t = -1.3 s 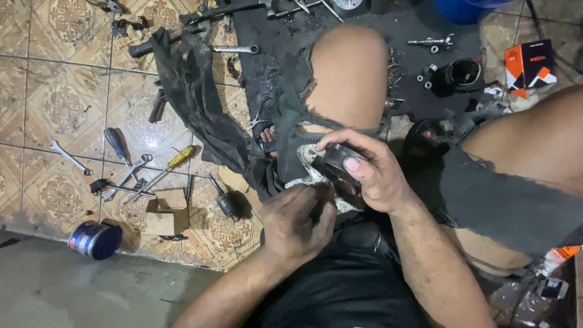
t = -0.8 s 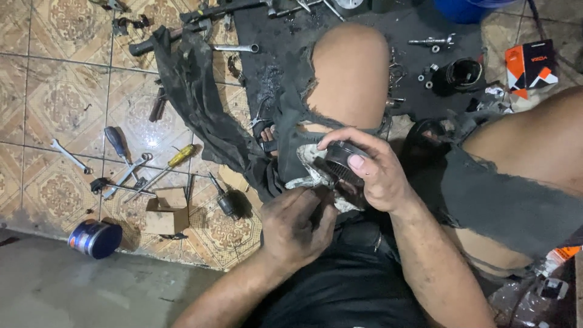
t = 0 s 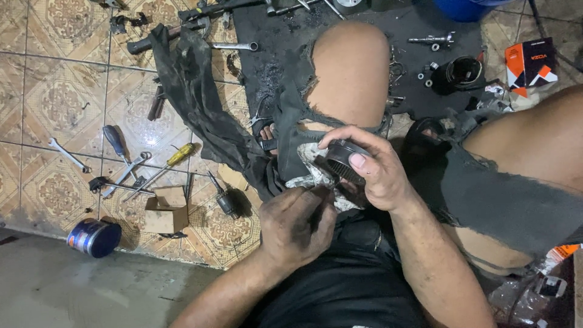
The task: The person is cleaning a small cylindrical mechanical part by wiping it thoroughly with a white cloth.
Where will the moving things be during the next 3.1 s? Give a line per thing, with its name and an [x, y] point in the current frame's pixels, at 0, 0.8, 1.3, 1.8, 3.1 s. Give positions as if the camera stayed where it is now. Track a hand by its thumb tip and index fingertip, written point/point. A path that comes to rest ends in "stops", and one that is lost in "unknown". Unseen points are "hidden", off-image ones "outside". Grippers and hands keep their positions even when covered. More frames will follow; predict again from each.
left hand: [339, 202]/[329, 207] [339, 194]/[328, 202] [338, 191]/[333, 198] [306, 199]/[309, 184] [315, 200]/[317, 190]
right hand: [348, 162]/[323, 144] [347, 162]/[324, 145] [355, 153]/[329, 139] [355, 150]/[326, 139] [339, 155]/[327, 143]

